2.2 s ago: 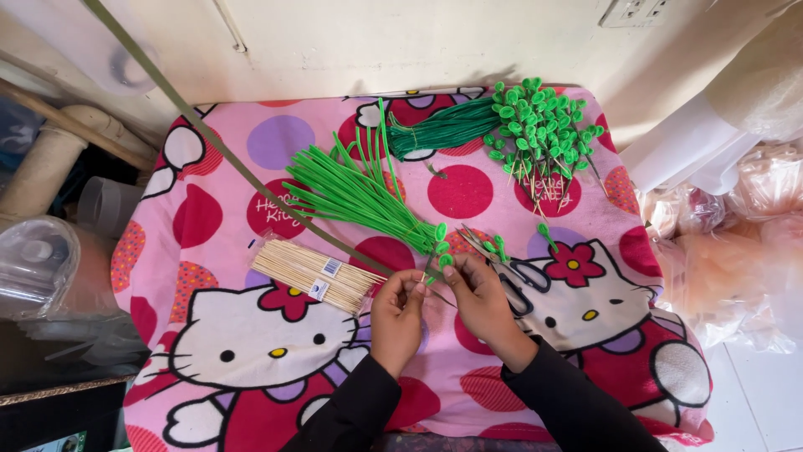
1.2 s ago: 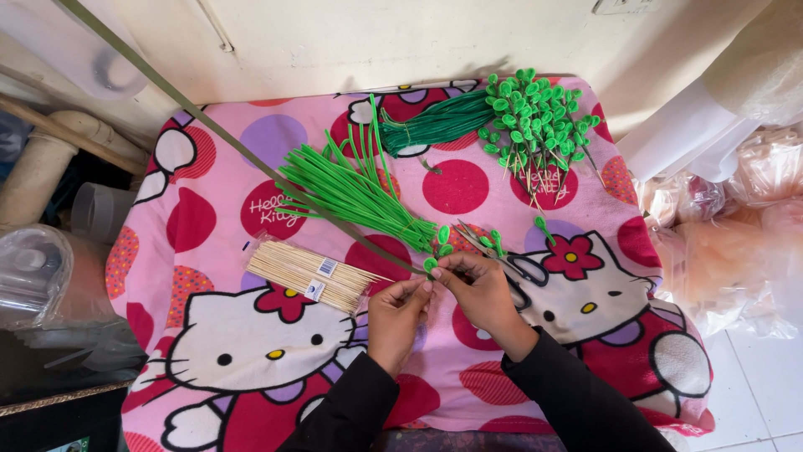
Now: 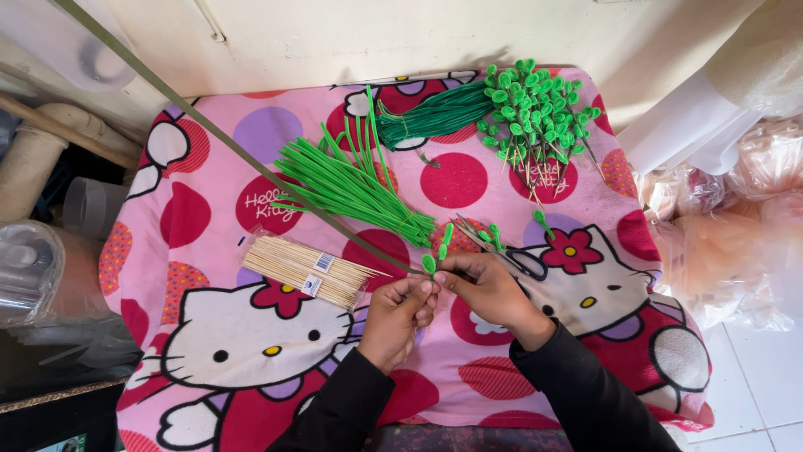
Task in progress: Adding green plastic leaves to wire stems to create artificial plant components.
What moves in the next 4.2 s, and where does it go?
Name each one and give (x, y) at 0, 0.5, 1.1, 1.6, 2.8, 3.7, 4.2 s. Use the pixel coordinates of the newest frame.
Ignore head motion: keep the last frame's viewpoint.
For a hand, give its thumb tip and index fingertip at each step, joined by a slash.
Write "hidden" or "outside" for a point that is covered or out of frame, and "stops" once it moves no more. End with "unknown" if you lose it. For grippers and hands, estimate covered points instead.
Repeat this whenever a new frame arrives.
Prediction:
wooden skewer stem with green leaves: (435, 261) (427, 259) (439, 257) (442, 253) (442, 260) (419, 284) (418, 276)
long olive-green floral tape strip: (226, 138) (229, 135) (230, 137) (208, 151) (208, 138) (232, 133) (226, 138)
left hand: (432, 282)/(439, 286) (426, 281)/(434, 281) (434, 289)/(442, 288) (437, 287)/(440, 292) (432, 287)/(441, 286) (426, 286)/(434, 283) (435, 280)/(426, 268)
right hand: (438, 276)/(432, 279) (431, 271)/(425, 276) (434, 274)/(450, 295) (435, 274)/(436, 276) (434, 276)/(440, 293) (419, 306)/(435, 323) (429, 283)/(436, 295)

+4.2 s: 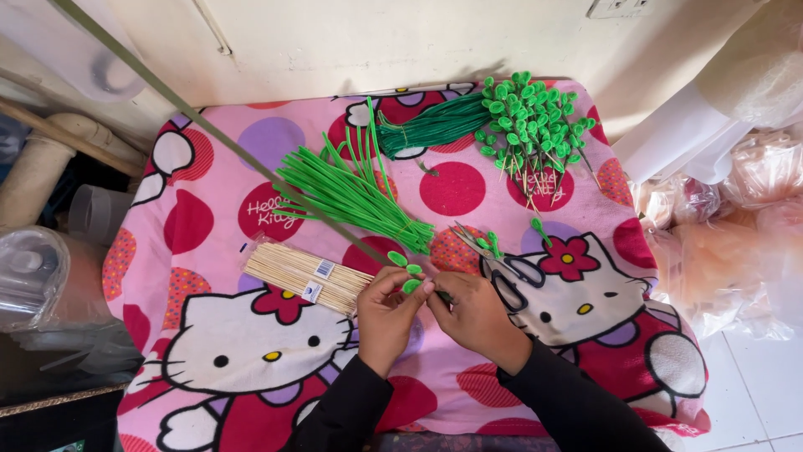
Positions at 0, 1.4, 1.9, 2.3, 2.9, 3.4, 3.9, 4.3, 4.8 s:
wooden skewer stem with green leaves: (417, 281) (433, 261) (418, 255) (417, 255) (430, 259) (424, 261) (383, 261) (419, 257) (428, 254)
small green leaf on a wire: (492, 239) (492, 239) (493, 239) (480, 232) (442, 276) (441, 284) (430, 274) (449, 242) (437, 256)
left hand: (434, 284)/(424, 273) (432, 296)/(438, 296) (410, 284)/(414, 280) (417, 286)/(420, 291) (435, 291)/(440, 294) (438, 295)/(435, 298) (419, 288)/(418, 285) (426, 305)/(440, 290) (420, 286)/(430, 300)
right hand: (427, 288)/(434, 300) (420, 281)/(426, 296) (499, 235)/(500, 225) (478, 243)/(476, 232) (440, 284)/(436, 282) (435, 293)/(429, 290) (428, 285)/(425, 279) (446, 249)/(451, 266) (433, 261)/(440, 281)

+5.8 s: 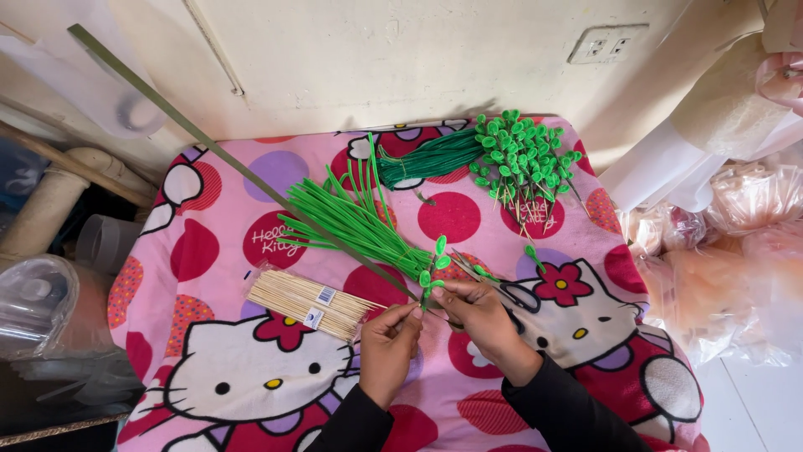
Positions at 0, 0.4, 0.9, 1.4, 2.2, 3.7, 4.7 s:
small green leaf on a wire: (435, 285) (437, 292) (427, 299) stops
right hand: (438, 293)/(436, 305) (431, 300)/(431, 287) (431, 292)/(431, 295) (427, 296)/(425, 300) (428, 293)/(430, 303) (429, 286)/(429, 289) (427, 287)/(428, 294)

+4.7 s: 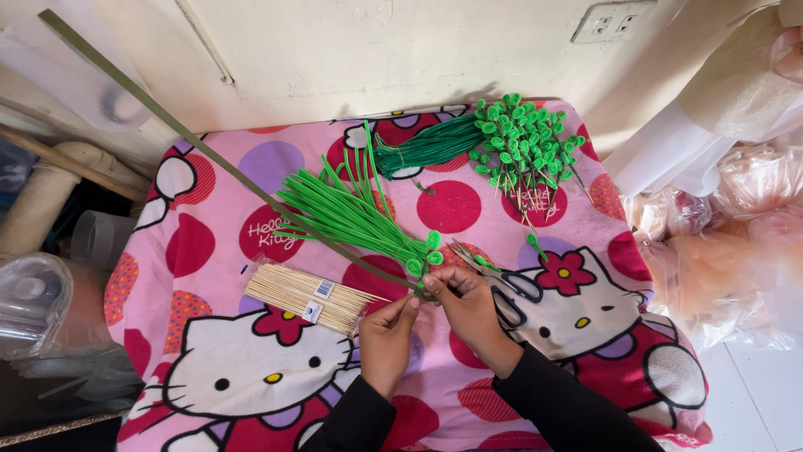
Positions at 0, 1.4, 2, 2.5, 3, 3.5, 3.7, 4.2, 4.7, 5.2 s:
left hand: (418, 301)/(421, 289) (405, 294)/(413, 299) (414, 295)/(424, 302) (413, 298)/(422, 300) (412, 295)/(422, 301) (414, 297)/(422, 305) (416, 299)/(425, 308) (421, 306)/(427, 309) (414, 305)/(422, 316) (416, 308)/(421, 319)
right hand: (426, 280)/(427, 287) (423, 291)/(436, 301) (422, 289)/(421, 295) (419, 289)/(421, 297) (419, 290)/(424, 300) (415, 292)/(422, 311) (418, 294)/(425, 311) (422, 299)/(431, 312) stops

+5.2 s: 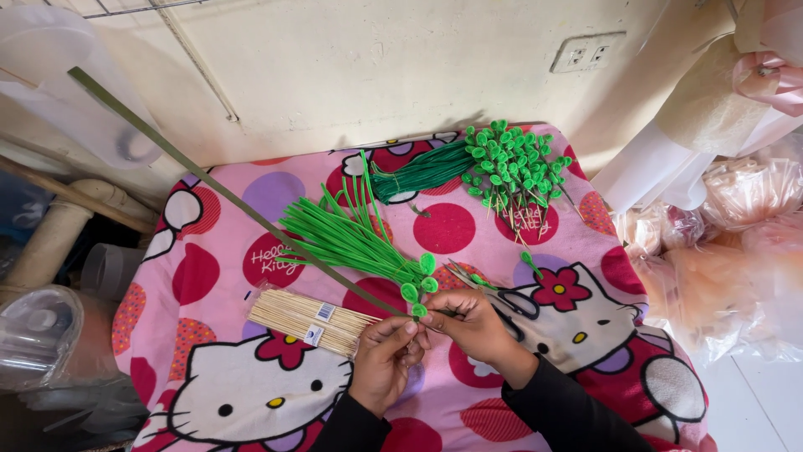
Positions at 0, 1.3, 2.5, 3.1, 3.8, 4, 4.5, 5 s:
wooden skewer stem with green leaves: (419, 293) (420, 284) (420, 294) (433, 304) (429, 297) (433, 294) (416, 289) (430, 291)
small green leaf on a wire: (419, 310) (425, 298) (429, 312) (438, 328) (416, 307) (418, 300) (421, 295) (424, 304)
left hand: (415, 326)/(420, 336) (411, 317)/(418, 311) (414, 325)/(423, 341) (423, 337)/(436, 342) (417, 324)/(420, 342) (420, 324)/(421, 319) (407, 321)/(418, 327) (423, 326)/(428, 324)
right hand: (419, 317)/(423, 330) (425, 302)/(422, 305) (426, 321)/(423, 318) (431, 327)/(433, 335) (424, 320)/(426, 337) (423, 316)/(421, 329) (424, 316)/(400, 308) (426, 315)/(426, 326)

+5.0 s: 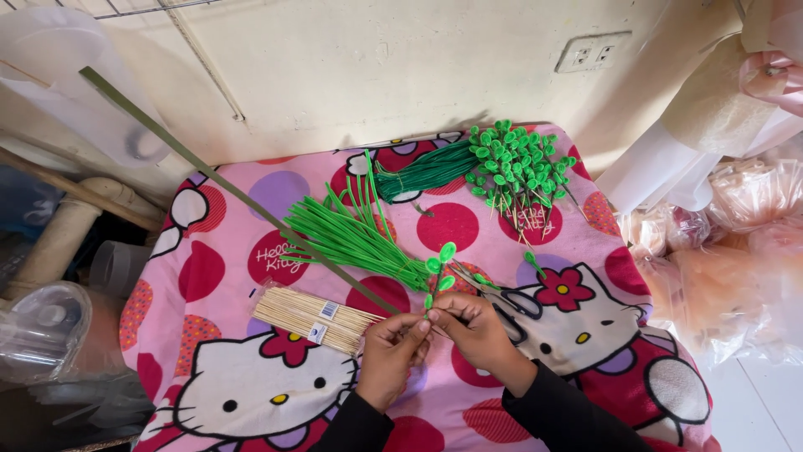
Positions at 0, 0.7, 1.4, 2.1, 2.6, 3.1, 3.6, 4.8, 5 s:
wooden skewer stem with green leaves: (434, 289) (443, 299) (436, 293) (442, 294) (424, 311) (440, 287) (435, 287) (422, 280) (423, 277)
long olive-green floral tape strip: (235, 191) (242, 192) (237, 194) (246, 188) (245, 190) (239, 187) (243, 193) (239, 199) (242, 207)
small green leaf on a wire: (428, 301) (448, 317) (429, 291) (431, 301) (412, 321) (445, 297) (428, 288) stops
left hand: (427, 324)/(432, 322) (435, 338)/(437, 329) (429, 333)/(436, 334) (422, 324)/(430, 315) (426, 327)/(426, 332) (425, 325)/(423, 322) (436, 331)/(440, 328) (420, 316)/(421, 321) (420, 316)/(423, 321)
right hand: (430, 312)/(430, 324) (431, 323)/(450, 337) (429, 323)/(431, 337) (427, 321)/(440, 330) (418, 345)/(431, 352) (434, 311)/(439, 325) (427, 316)/(435, 325) (459, 301)/(452, 279) (471, 296)/(455, 279)

